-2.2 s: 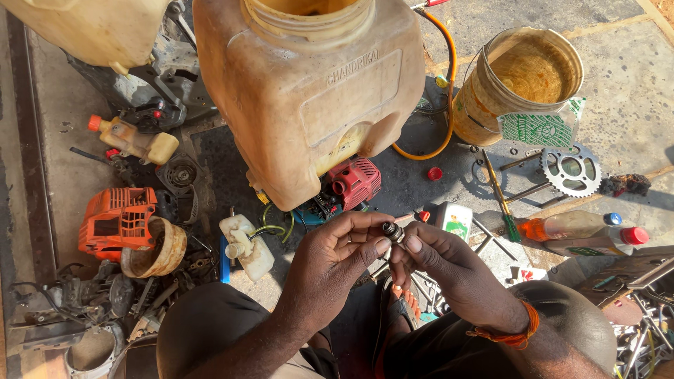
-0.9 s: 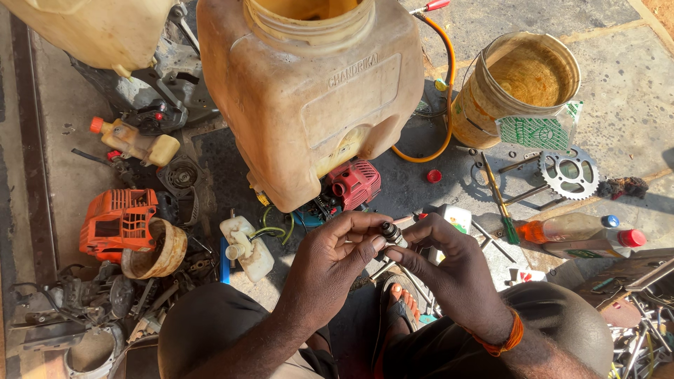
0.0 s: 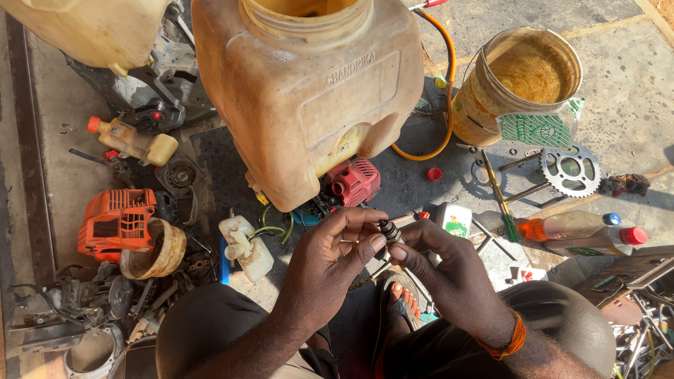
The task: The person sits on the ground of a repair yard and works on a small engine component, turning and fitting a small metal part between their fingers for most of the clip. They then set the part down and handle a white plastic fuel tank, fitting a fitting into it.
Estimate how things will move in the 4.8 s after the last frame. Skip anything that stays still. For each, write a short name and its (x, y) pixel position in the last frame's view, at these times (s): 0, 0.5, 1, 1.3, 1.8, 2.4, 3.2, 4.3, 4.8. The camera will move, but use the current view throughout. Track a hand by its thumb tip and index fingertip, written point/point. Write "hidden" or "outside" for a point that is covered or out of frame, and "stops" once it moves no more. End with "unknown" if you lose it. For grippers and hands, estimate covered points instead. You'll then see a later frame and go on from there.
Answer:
left hand: (380, 241)/(383, 221) (383, 244)/(376, 228) (377, 235)/(383, 222) (379, 236)/(380, 226) (377, 237)/(379, 230) (372, 235)/(380, 228) (374, 237)/(376, 233) (378, 238)/(375, 231) (373, 235)/(369, 230)
right hand: (395, 256)/(394, 247) (392, 256)/(394, 240) (397, 251)/(389, 243) (393, 253)/(389, 233) (394, 251)/(393, 230) (396, 251)/(393, 231) (395, 258)/(399, 231) (391, 262)/(400, 239) (394, 258)/(403, 233)

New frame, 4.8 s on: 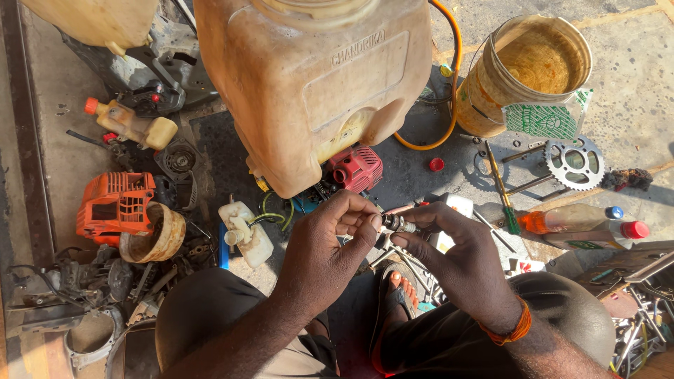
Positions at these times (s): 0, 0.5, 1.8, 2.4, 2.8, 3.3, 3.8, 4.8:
spark plug: (397, 223) (398, 222) (391, 218) (355, 192) (357, 198) (377, 211) (389, 219) (388, 213)
left hand: (376, 221)/(371, 217) (377, 222)/(381, 211) (383, 223)/(387, 211) (346, 192)/(349, 181) (346, 194)/(350, 187) (371, 213)/(375, 203) (382, 227)/(391, 204) (379, 223)/(388, 200)
right hand: (396, 246)/(406, 221) (400, 241)/(405, 224) (401, 237)/(396, 218) (422, 221)/(420, 198) (423, 226)/(420, 203) (396, 241)/(398, 210) (398, 243)/(405, 221) (406, 233)/(404, 221)

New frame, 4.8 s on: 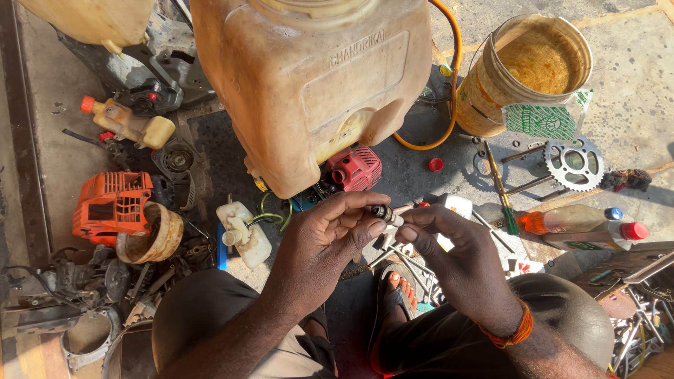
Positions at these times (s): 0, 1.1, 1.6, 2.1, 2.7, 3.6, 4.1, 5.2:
left hand: (378, 226)/(386, 202) (381, 234)/(390, 210) (381, 238)/(389, 211) (383, 238)/(389, 210) (384, 237)/(384, 214) stops
right hand: (405, 235)/(403, 223) (410, 236)/(397, 240) (406, 239)/(400, 226) (415, 227)/(402, 244) (405, 241)/(398, 225) (410, 232)/(398, 238) (412, 228)/(393, 249) (408, 237)/(396, 237)

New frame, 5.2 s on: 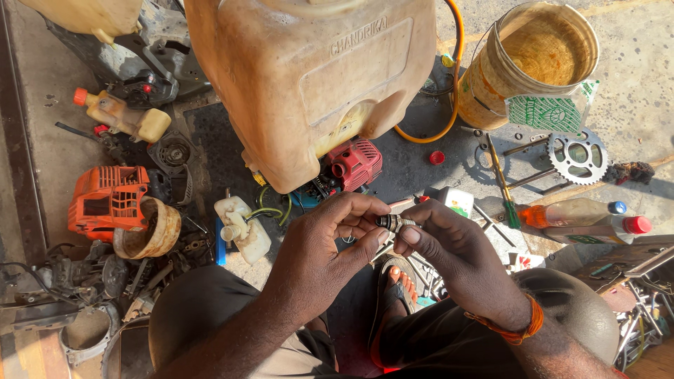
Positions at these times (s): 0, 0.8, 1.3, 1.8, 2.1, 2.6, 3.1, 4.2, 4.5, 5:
left hand: (384, 235)/(383, 211) (388, 242)/(385, 216) (387, 249)/(385, 218) stops
right hand: (411, 234)/(398, 233) (420, 224)/(404, 255) (422, 220)/(411, 264) (409, 235)/(395, 233) (410, 233)/(398, 245) (416, 233)/(403, 236) (418, 232)/(402, 236) (417, 228)/(404, 244) (420, 243)/(409, 244) (419, 242)/(409, 246)

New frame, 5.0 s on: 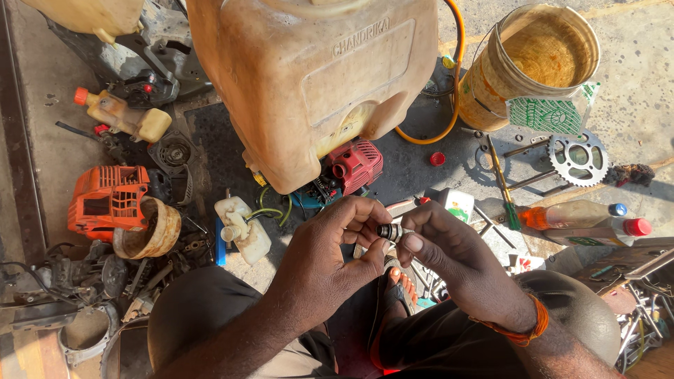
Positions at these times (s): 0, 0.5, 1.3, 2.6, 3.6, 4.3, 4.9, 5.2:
spark plug: (391, 232) (394, 234) (392, 234) (369, 233) (388, 226) (389, 226) (390, 226) (388, 233)
left hand: (387, 250)/(383, 220) (390, 252)/(387, 222) (387, 251)/(382, 223) (347, 250)/(350, 222) (385, 239)/(381, 220) (386, 237)/(381, 216) (389, 240)/(382, 214) (386, 247)/(383, 217)
right hand: (420, 244)/(410, 247) (416, 232)/(406, 254) (417, 231)/(404, 256) (400, 225)/(391, 257) (406, 234)/(394, 228) (417, 226)/(398, 237) (418, 218)/(396, 237) (414, 223)/(398, 240)

